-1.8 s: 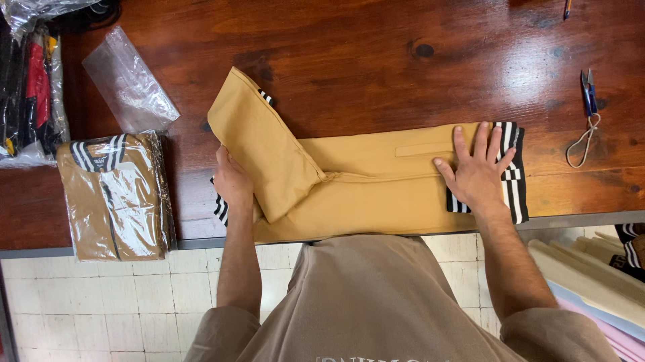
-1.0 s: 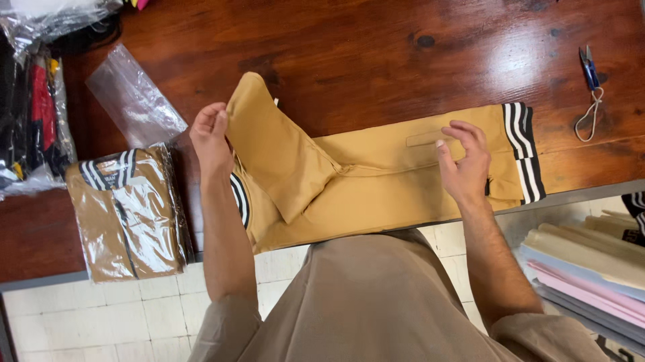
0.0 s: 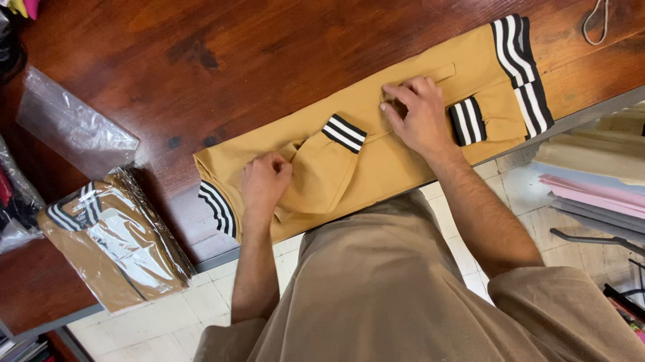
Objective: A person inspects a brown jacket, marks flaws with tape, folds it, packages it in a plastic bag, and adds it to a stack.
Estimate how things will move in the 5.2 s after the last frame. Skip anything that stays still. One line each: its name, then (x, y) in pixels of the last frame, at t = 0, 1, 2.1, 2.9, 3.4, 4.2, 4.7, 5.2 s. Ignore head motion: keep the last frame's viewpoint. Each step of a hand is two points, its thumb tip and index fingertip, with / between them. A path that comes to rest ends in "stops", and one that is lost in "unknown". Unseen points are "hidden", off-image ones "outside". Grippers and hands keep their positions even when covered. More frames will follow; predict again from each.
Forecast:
left hand: (288, 169)/(290, 169) (376, 110)/(369, 105) (248, 171)/(246, 159) (247, 149)/(240, 167) (246, 155)/(252, 161) (297, 149)/(249, 136) (351, 164)/(307, 135) (350, 162)/(306, 133)
right hand: (385, 110)/(386, 93) (385, 96)/(389, 92) (336, 169)/(340, 129) (615, 24)/(591, 13) outside (560, 38)/(573, 24) (416, 134)/(431, 90) (458, 95)/(478, 58)

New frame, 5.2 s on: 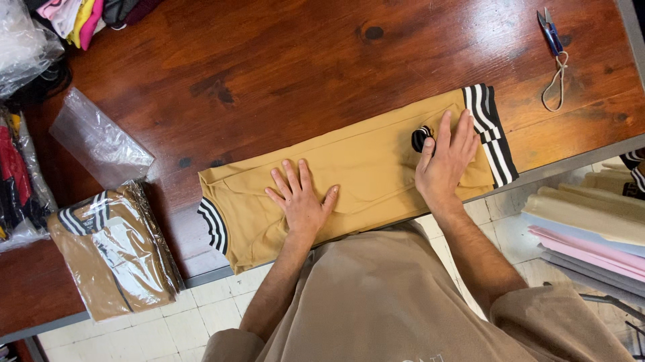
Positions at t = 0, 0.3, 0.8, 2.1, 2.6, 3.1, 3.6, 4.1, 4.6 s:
brown jacket with striped trim: (358, 176) (361, 177) (359, 174) (326, 135) (310, 152) (304, 153) (322, 143) (335, 141) (351, 97)
left hand: (339, 193)/(302, 164) (338, 193)/(302, 165) (337, 189)/(302, 157) (417, 206)/(430, 180) (281, 166)/(280, 160) (270, 179)/(259, 178) (273, 177)/(259, 170) (304, 200)/(302, 196) (294, 191)/(294, 185)
right hand: (433, 142)/(450, 113) (472, 138)/(497, 112) (401, 143)/(435, 114) (484, 140)/(469, 140) (313, 116)/(310, 98) (308, 100)/(311, 84) (301, 176)/(301, 125) (332, 192)/(296, 172) (399, 174)/(386, 163)

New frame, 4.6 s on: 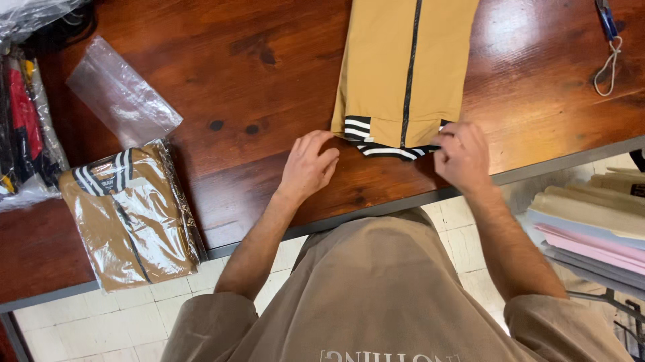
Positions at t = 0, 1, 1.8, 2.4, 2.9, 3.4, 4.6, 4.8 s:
left hand: (336, 162)/(338, 155) (395, 130)/(399, 107) (407, 84)/(387, 85) (406, 66)/(384, 70) (406, 63)/(383, 64) (404, 58)/(382, 60) (373, 144)/(402, 107) (363, 141)/(392, 110)
right hand: (445, 150)/(434, 137) (417, 153)/(416, 155) (384, 165)/(378, 147) (363, 170)/(378, 139) (357, 162)/(380, 125) (352, 162)/(378, 124) (410, 153)/(417, 150) (422, 148)/(424, 129)

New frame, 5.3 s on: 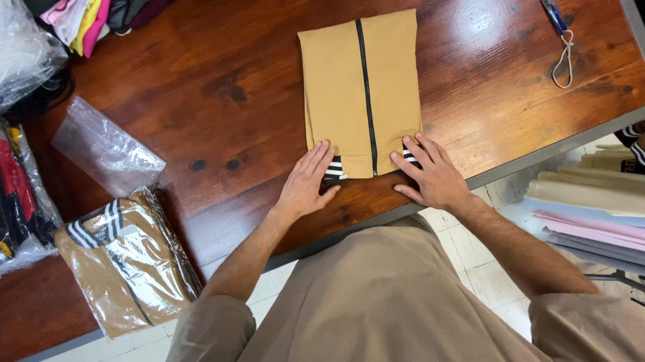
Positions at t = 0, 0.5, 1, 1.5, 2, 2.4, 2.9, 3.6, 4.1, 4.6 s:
brown jacket with striped trim: (364, 99) (365, 151) (368, 156) (378, 146) (372, 141) (373, 145) (353, 126) stops
clear plastic bag: (107, 148) (107, 148) (107, 148) (107, 148) (107, 148) (107, 148) (107, 148) (107, 148) (117, 147) (194, 174)
left hand: (341, 190)/(336, 150) (319, 230)/(343, 214) (348, 225)/(353, 206) (308, 115)/(310, 120) (308, 96)/(307, 88) (332, 103)/(320, 83) (366, 122)/(353, 90) (223, 193)/(219, 174) (169, 180)/(161, 172) (194, 194)/(179, 209)
right hand: (393, 191)/(389, 157) (416, 219)/(403, 204) (430, 204)/(423, 191) (409, 52)/(415, 40) (403, 48)/(399, 38) (394, 77)/(404, 41) (364, 110)/(371, 66) (246, 129)/(251, 90) (173, 175)/(158, 150) (194, 156)/(197, 155)

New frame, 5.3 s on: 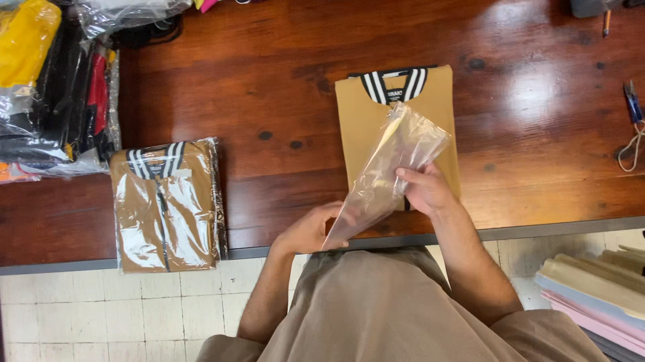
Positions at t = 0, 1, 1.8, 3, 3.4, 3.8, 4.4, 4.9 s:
clear plastic bag: (391, 171) (421, 185) (393, 179) (436, 285) (466, 326) outside outside (443, 331)
left hand: (351, 243)/(348, 232) (401, 186)/(405, 181) (328, 170)/(336, 170) (373, 276)/(375, 258) (476, 296)/(481, 281) outside outside (441, 329)/(470, 338)
right hand: (396, 177)/(403, 155) (421, 187)/(424, 185) (451, 197)/(458, 185) (522, 283)/(531, 226) (498, 338)/(488, 289) (547, 355)/(510, 331) outside/(464, 328) (459, 292)/(449, 268)

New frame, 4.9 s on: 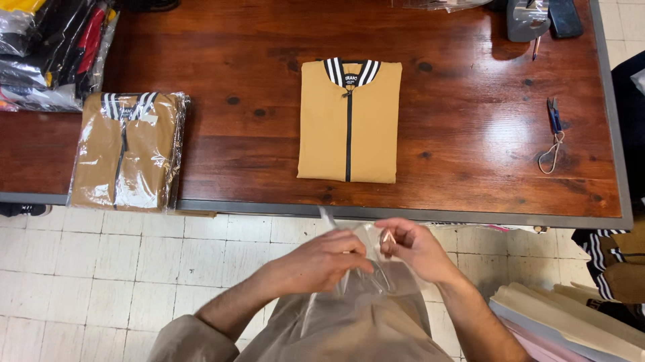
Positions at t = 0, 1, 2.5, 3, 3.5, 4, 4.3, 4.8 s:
brown jacket with striped trim: (349, 122) (349, 122) (349, 122) (349, 122) (349, 122) (348, 173) (342, 193) (344, 210)
clear plastic bag: (358, 282) (360, 115) (355, 144) (339, 224) (349, 221) (349, 248) (348, 253) (351, 257)
left hand: (352, 270)/(373, 277) (386, 149)/(380, 152) (289, 174)/(289, 171) (246, 212)/(243, 210) (308, 168)/(307, 174) (300, 213)/(303, 222) (297, 222)/(303, 234) (294, 236)/(296, 239)
right hand: (382, 253)/(376, 231) (372, 142)/(365, 113) (405, 177)/(399, 178) (437, 234)/(435, 234) (396, 178)/(395, 178) (395, 224)/(394, 226) (394, 231)/(393, 236) (397, 236)/(393, 246)

